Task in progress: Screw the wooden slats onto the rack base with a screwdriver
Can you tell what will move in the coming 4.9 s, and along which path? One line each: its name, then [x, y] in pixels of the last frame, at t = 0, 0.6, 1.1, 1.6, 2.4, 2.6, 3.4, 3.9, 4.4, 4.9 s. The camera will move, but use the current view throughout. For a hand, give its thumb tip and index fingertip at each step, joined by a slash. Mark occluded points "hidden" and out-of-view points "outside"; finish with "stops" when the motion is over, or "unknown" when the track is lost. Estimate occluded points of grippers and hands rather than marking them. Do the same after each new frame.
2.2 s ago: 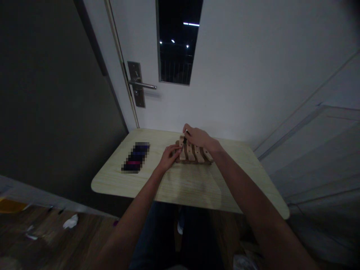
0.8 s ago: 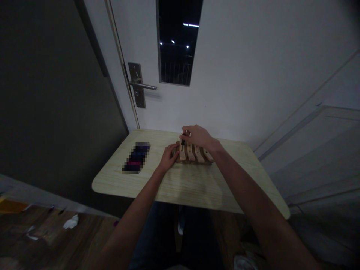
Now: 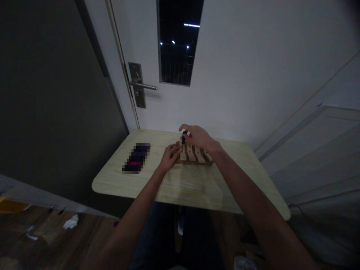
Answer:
right hand: [185, 135]/[180, 132] [181, 136]/[181, 136] [185, 134]/[180, 132] [181, 137]/[182, 135] [184, 136]/[186, 136] [185, 139]/[183, 139] [182, 136]/[184, 132] [182, 136]/[180, 132] stops

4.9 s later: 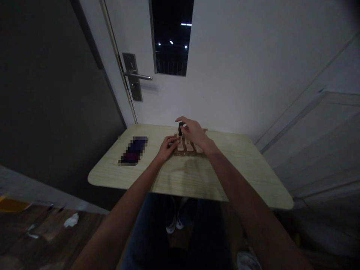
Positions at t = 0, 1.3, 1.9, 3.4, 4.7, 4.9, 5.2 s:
left hand: [177, 143]/[179, 140] [177, 138]/[179, 137] [177, 135]/[180, 133] stops

